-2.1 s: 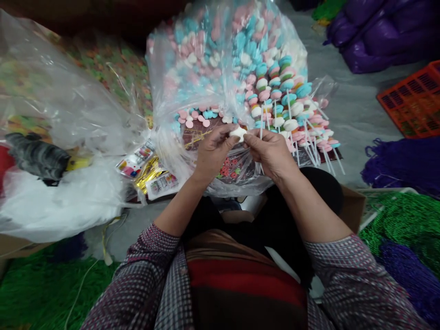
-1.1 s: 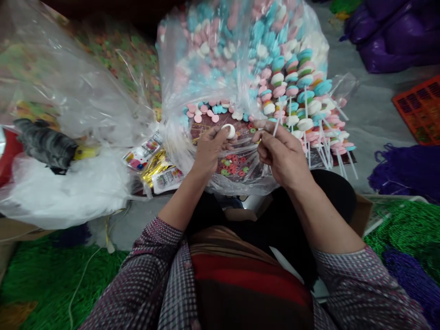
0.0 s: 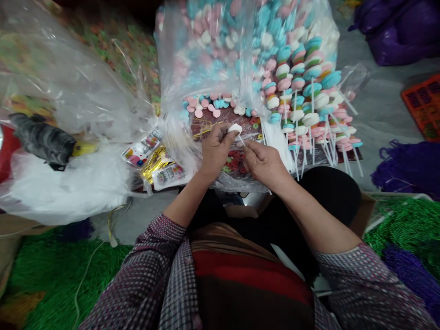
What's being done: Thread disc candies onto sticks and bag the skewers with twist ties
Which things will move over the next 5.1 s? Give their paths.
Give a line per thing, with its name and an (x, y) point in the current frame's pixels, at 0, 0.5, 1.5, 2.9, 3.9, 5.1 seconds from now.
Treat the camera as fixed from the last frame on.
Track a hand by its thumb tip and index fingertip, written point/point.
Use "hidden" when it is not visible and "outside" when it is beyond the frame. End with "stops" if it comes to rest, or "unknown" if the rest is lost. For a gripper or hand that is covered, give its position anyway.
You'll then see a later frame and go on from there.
white lollipop stick: (243, 143) (237, 130) (297, 108) (238, 132) (269, 113) (273, 113)
white disc candy: (235, 129) (245, 138) (299, 99) (243, 136) (269, 117) (273, 114)
green gummy ring: hidden hidden hidden (227, 120) (269, 108) (271, 107)
left hand: (236, 128)/(231, 127) (242, 139)/(245, 135) (240, 124)/(246, 122) (224, 114)/(220, 116) (217, 106)/(218, 110) (256, 127)/(256, 126)
right hand: (240, 146)/(239, 156) (238, 145)/(247, 160) (293, 102)/(283, 120) (244, 145)/(244, 155) (264, 120)/(260, 134) (265, 118)/(266, 136)

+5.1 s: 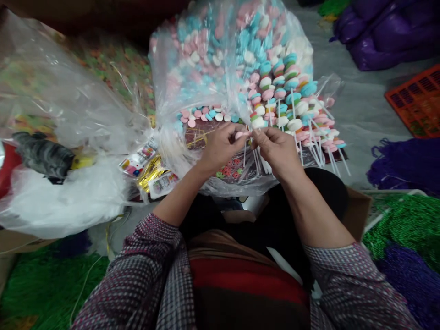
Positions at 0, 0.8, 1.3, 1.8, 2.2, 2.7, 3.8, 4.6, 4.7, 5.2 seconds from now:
white lollipop stick: (258, 122) (257, 133) (223, 139) (224, 139) (225, 139) (236, 142) (269, 112) (229, 142) stops
white disc candy: (258, 123) (255, 124) (232, 146) (233, 146) (234, 147) (236, 144) (270, 119) (233, 146) stops
green gummy ring: (256, 116) (253, 116) (227, 142) (229, 143) (230, 143) (235, 139) (269, 112) (229, 142) stops
pink disc candy: (241, 135) (239, 138) (216, 128) (215, 127) (217, 129) (234, 134) (268, 103) (225, 137) stops
left hand: (244, 134)/(244, 134) (244, 138)/(243, 136) (209, 124)/(214, 112) (212, 127)/(213, 115) (216, 130)/(219, 120) (231, 134)/(238, 126) (219, 139)/(221, 142) (212, 123)/(212, 124) (214, 123)/(213, 125) (210, 118)/(215, 127)
right hand: (250, 127)/(254, 143) (244, 132)/(250, 141) (233, 153)/(242, 165) (238, 155)/(244, 166) (237, 153)/(232, 162) (233, 148)/(242, 164) (268, 118)/(260, 134) (235, 154)/(236, 164) stops

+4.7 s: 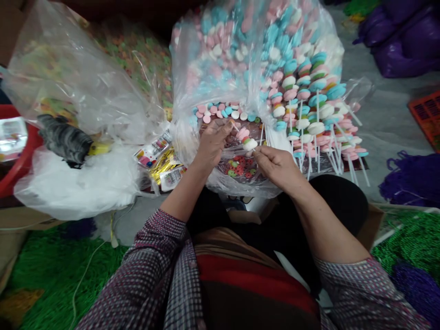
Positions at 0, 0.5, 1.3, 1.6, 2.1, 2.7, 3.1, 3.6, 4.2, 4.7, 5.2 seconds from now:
white lollipop stick: (246, 139) (248, 138) (265, 128) (259, 132) (253, 136) (273, 124) (272, 125) (270, 126) (284, 116) (263, 129) (258, 133)
white disc candy: (250, 144) (252, 142) (266, 133) (261, 137) (256, 140) (274, 129) (273, 131) (272, 132) (284, 123) (266, 135) (261, 138)
green gummy ring: (246, 139) (248, 138) (265, 127) (259, 132) (253, 136) (273, 124) (272, 125) (270, 126) (284, 116) (263, 129) (258, 133)
pink disc candy: (243, 135) (244, 132) (263, 121) (256, 127) (251, 130) (272, 115) (270, 117) (268, 119) (283, 107) (260, 124) (255, 129)
orange gummy ring: (229, 122) (235, 125) (259, 114) (250, 122) (246, 125) (268, 107) (267, 109) (264, 111) (282, 99) (255, 120) (250, 124)
left hand: (231, 119)/(230, 122) (229, 114)/(232, 123) (204, 121)/(208, 118) (211, 125)/(212, 124) (246, 119)/(250, 122) (250, 170)/(244, 163) (194, 140)/(197, 143) (205, 153)/(200, 153) (238, 128)/(242, 133) (241, 111)/(245, 111) (242, 113)/(239, 113)
right hand: (253, 153)/(254, 164) (251, 151)/(253, 161) (264, 137)/(261, 149) (260, 142)/(257, 153) (255, 145)/(254, 158) (274, 132)/(267, 146) (273, 135)/(266, 148) (270, 137)/(265, 149) (281, 127)/(273, 140) (263, 140)/(261, 154) (261, 144)/(258, 156)

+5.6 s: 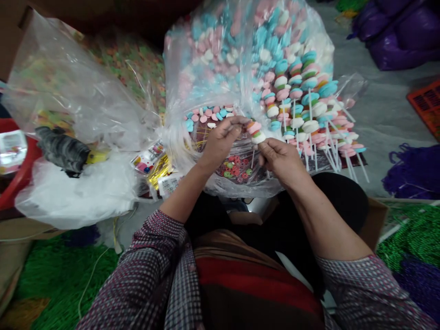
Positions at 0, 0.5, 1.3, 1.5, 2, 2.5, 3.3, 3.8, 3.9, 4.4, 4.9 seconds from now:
white lollipop stick: (256, 133) (263, 126) (262, 127) (258, 129) (264, 139) (255, 128) (241, 141) (241, 143) (241, 141) (237, 141) (235, 138)
white disc candy: (258, 137) (264, 131) (263, 134) (260, 134) (261, 129) (256, 133) (244, 146) (244, 148) (244, 146) (240, 146) (238, 143)
green gummy ring: (256, 133) (263, 125) (262, 127) (258, 129) (259, 124) (254, 127) (241, 141) (241, 143) (241, 141) (237, 141) (235, 138)
pink disc candy: (254, 127) (261, 118) (259, 120) (255, 123) (258, 116) (252, 120) (237, 136) (237, 138) (238, 137) (234, 137) (232, 134)
orange gummy ring: (250, 124) (258, 112) (256, 114) (251, 117) (254, 110) (248, 114) (231, 133) (233, 135) (234, 134) (229, 133) (228, 130)
white disc candy: (212, 125) (212, 124) (212, 123) (208, 121) (252, 137) (231, 128) (222, 122) (228, 129) (228, 129) (226, 128) (223, 125)
left hand: (240, 124)/(245, 120) (218, 129)/(219, 130) (216, 126)/(213, 123) (209, 123)/(208, 123) (251, 136)/(250, 134) (232, 123)/(232, 127) (221, 125)/(225, 117) (227, 129)/(229, 123) (227, 129)/(229, 123) (224, 128)/(225, 120) (225, 130)/(223, 116)
right hand: (254, 140)/(257, 154) (259, 134)/(258, 147) (258, 134)/(259, 148) (256, 138)/(256, 152) (249, 141)/(248, 140) (252, 140)/(252, 155) (245, 153)/(249, 164) (245, 153)/(247, 166) (246, 150)/(247, 164) (239, 152)/(244, 164) (241, 151)/(238, 160)

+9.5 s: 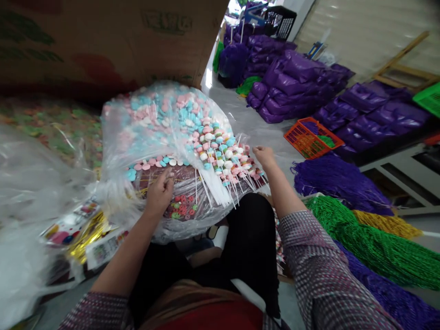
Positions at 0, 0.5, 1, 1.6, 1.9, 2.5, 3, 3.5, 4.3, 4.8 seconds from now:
small clear bag of gummies: (246, 145) (244, 144) (244, 144) (243, 141) (245, 144) (245, 139) (246, 135) (255, 133) (149, 211) (147, 207)
left hand: (171, 179)/(170, 168) (172, 179)/(171, 170) (173, 179)/(171, 170) (173, 177)/(172, 172) (174, 178)/(174, 172) (174, 179)/(175, 174) (175, 179)/(176, 174) (176, 179)/(177, 174) (156, 203)/(135, 179) (130, 179)/(138, 167)
right hand: (253, 149)/(252, 153) (247, 147)/(246, 149) (247, 145)/(245, 145) (240, 140)/(243, 138) (250, 137)/(247, 141) (249, 132)/(249, 134) (255, 117)/(256, 128) (273, 115)/(269, 122) (143, 173)/(147, 182) (171, 180)/(172, 185)

